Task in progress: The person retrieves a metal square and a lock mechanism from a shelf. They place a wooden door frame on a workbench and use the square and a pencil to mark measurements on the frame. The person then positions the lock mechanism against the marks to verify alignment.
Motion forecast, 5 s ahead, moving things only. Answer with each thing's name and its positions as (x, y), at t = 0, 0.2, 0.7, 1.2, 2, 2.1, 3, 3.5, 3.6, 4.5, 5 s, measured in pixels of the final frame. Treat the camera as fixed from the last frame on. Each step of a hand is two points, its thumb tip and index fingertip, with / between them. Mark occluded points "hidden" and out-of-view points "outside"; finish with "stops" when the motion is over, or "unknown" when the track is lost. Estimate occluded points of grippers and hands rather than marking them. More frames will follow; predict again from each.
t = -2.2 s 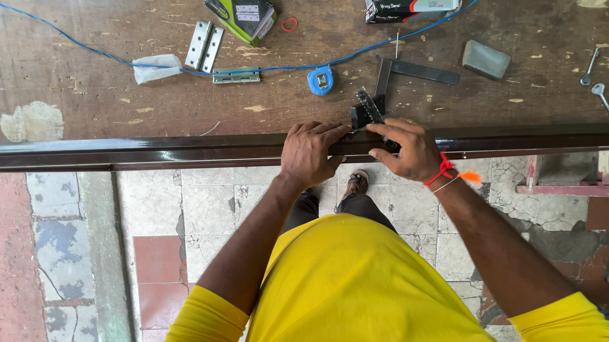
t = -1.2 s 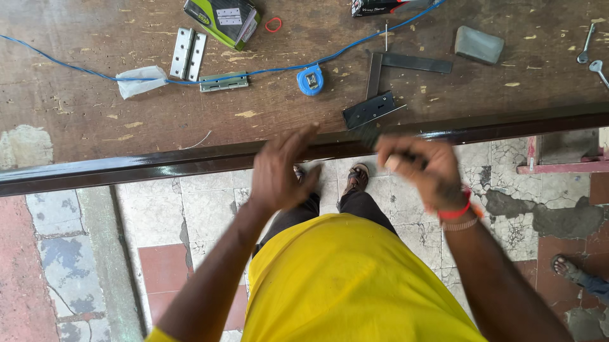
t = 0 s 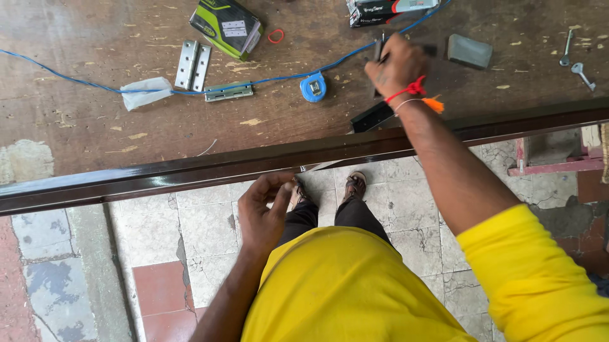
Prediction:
metal try square: (400, 49) (390, 43) (320, 137) (337, 129) (332, 128) stops
serrated metal marking blade: (380, 59) (385, 79) (401, 141) (394, 142) (391, 142) (390, 142) (404, 144) (364, 165) (364, 167) (359, 163) (359, 162)
left hand: (288, 183)/(290, 177) (318, 166)/(309, 136) (319, 178)/(327, 150) (329, 180)/(344, 156) (324, 170)/(341, 158) (323, 171)/(341, 158) (325, 169)/(338, 158) (328, 171)/(339, 156) stops
right hand: (372, 58)/(384, 55) (374, 62)/(392, 63) (380, 135)/(390, 138) (378, 140)/(388, 144) (376, 140)/(384, 144) (376, 139)/(384, 143) (400, 138)/(395, 120) (357, 155)/(356, 136) (357, 156)/(354, 137) (351, 152)/(349, 135) (350, 151)/(347, 135)

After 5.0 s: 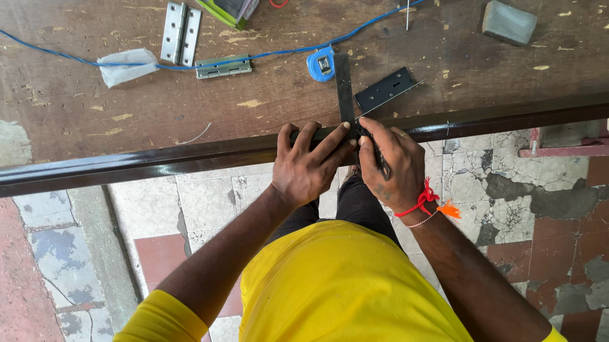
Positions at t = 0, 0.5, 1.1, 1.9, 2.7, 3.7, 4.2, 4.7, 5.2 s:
metal try square: (346, 105) (346, 107) (347, 104) (346, 96) (200, 38) (279, 74) stops
serrated metal marking blade: (375, 152) (372, 162) (381, 168) (391, 160) (492, 145) (463, 96) (489, 72) (419, 76) (439, 54)
left hand: (341, 159)/(352, 141) (341, 158)/(351, 141) (337, 153)/(353, 138) (336, 150)/(352, 135) (176, 48)/(170, 34) (362, 242)/(357, 230) (388, 249)/(380, 239) (402, 261)/(390, 254) (422, 215)/(399, 214)
right hand: (365, 138)/(364, 119) (368, 144)/(364, 129) (375, 155)/(374, 134) (387, 149)/(385, 128) (479, 130)/(480, 113) (443, 96)/(424, 87) (466, 72)/(451, 63) (408, 94)/(408, 71) (421, 75)/(420, 70)

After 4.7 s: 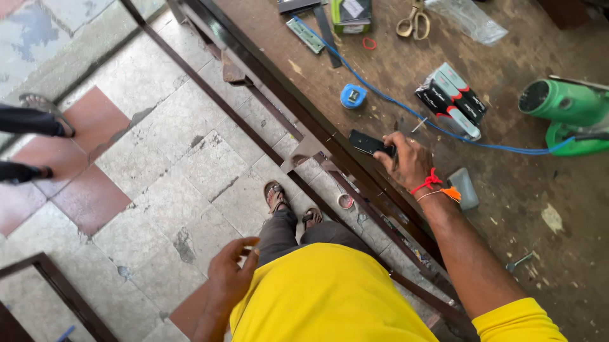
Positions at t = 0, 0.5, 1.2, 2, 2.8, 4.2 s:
black mortise lock body: (370, 144) (372, 130) (369, 145) (368, 153) (368, 159) (359, 147)
serrated metal marking blade: (392, 149) (413, 138) (409, 159) (396, 168) (390, 172) (445, 152)
left hand: (256, 248)/(255, 235) (308, 214)/(297, 193) (384, 178)/(342, 129) (384, 188)/(381, 134) (321, 238)/(286, 211) (276, 268)/(256, 260)
right hand: (376, 153)/(389, 140) (394, 140)/(396, 139) (387, 158)/(390, 153) (380, 177)/(384, 159) (371, 181)/(378, 160) (439, 142)/(427, 136)

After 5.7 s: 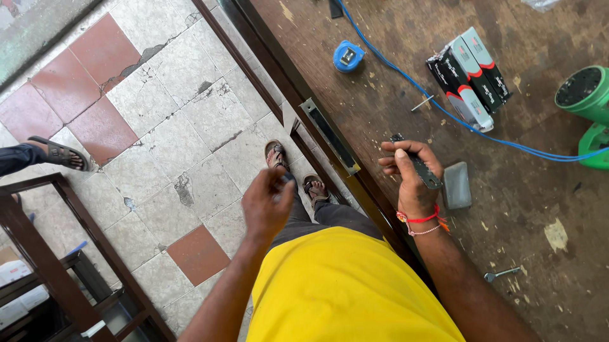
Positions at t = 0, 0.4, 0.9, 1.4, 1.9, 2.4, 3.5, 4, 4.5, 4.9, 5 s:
black mortise lock body: (329, 136) (330, 136) (340, 142) (349, 135) (344, 134) (348, 133) (338, 138) (341, 137) stops
serrated metal marking blade: (417, 163) (389, 164) (392, 156) (382, 154) (397, 159) (392, 162) (381, 168) (382, 166) (385, 167) (388, 163) (395, 162)
left hand: (292, 183)/(282, 175) (335, 126)/(297, 103) (338, 140)/(315, 103) (333, 120)/(349, 112) (329, 121)/(338, 114) (326, 135)/(350, 94) (341, 146)/(301, 116) (354, 170)/(321, 114) (352, 168)/(321, 116) (351, 166)/(321, 115) (351, 163)/(319, 113)
right hand: (401, 150)/(399, 145) (369, 158)/(372, 154) (360, 158)/(372, 148) (358, 160)/(369, 148) (376, 162)/(383, 149) (365, 164)/(378, 151) (367, 162)/(370, 155) (368, 158)/(370, 152) (369, 159)/(372, 152) (372, 161)/(373, 152) (381, 162)/(377, 150)

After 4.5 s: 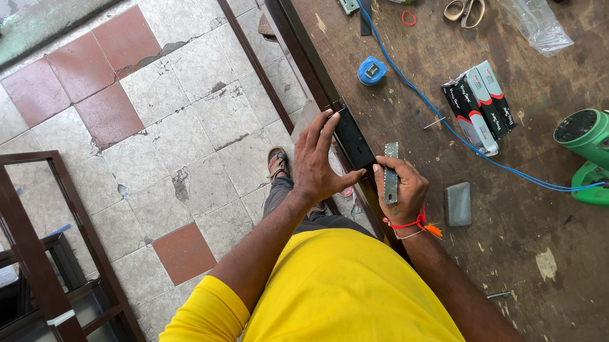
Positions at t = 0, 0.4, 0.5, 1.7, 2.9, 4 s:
serrated metal marking blade: (391, 173) (395, 169) (402, 169) (391, 177) (410, 182) (361, 162)
left hand: (359, 171)/(335, 117) (358, 169)/(335, 115) (358, 166)/(334, 113) (352, 172)/(328, 118) (349, 173)/(328, 118) (344, 170)/(331, 120)
right hand: (377, 164)/(380, 157) (379, 166)/(381, 157) (388, 168)/(385, 156) (372, 171)/(376, 163) (397, 173)/(394, 169) (338, 161)/(357, 149)

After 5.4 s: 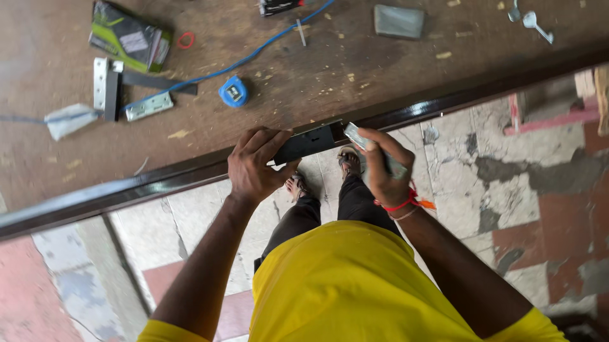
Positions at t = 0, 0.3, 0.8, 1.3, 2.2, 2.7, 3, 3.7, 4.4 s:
black mortise lock body: (306, 143) (307, 144) (307, 142) (307, 143) (305, 145) (305, 143) (302, 145) (321, 138) (315, 132)
serrated metal marking blade: (374, 150) (353, 158) (351, 159) (350, 159) (339, 146) (348, 163) (376, 167) (312, 180) (311, 180)
left hand: (295, 158)/(289, 131) (298, 157)/(292, 130) (297, 157)/(291, 128) (297, 157)/(291, 130) (295, 158)/(291, 129) (296, 158)/(291, 129) (292, 159)/(288, 130) (302, 155)/(302, 126) (306, 151)/(299, 121)
right hand: (371, 142)/(363, 130) (349, 150)/(352, 127) (343, 151)/(347, 127) (344, 151)/(346, 128) (341, 152)/(341, 127) (348, 161)/(344, 141) (372, 158)/(375, 138) (305, 177)/(308, 167) (304, 177)/(307, 169)

